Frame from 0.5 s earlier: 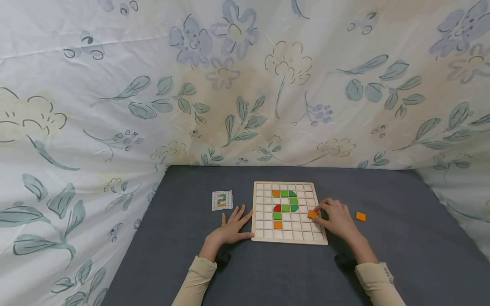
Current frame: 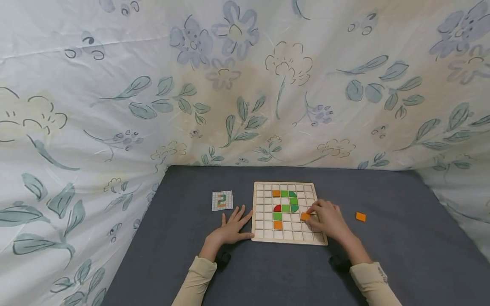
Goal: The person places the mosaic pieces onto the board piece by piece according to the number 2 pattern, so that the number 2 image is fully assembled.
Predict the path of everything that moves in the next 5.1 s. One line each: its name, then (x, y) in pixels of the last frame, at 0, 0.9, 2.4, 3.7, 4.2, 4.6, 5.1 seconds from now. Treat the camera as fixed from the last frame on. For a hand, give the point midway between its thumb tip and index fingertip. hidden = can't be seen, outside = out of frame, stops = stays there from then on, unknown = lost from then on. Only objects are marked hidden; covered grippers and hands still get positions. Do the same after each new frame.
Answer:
orange square mosaic piece: (305, 217) (293, 221) (287, 226) stops
right hand: (309, 220) (296, 224) (291, 228) (315, 222) (329, 219) (339, 217) (349, 218)

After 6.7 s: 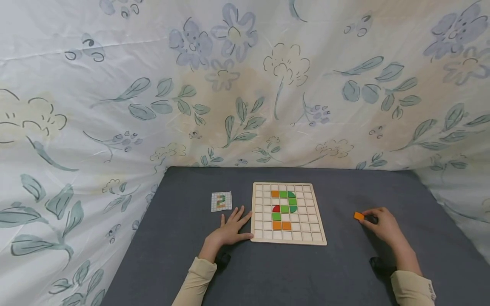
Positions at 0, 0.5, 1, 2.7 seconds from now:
orange square mosaic piece: (359, 216) (353, 216) (340, 214) hidden
right hand: (366, 220) (359, 219) (347, 217) unknown

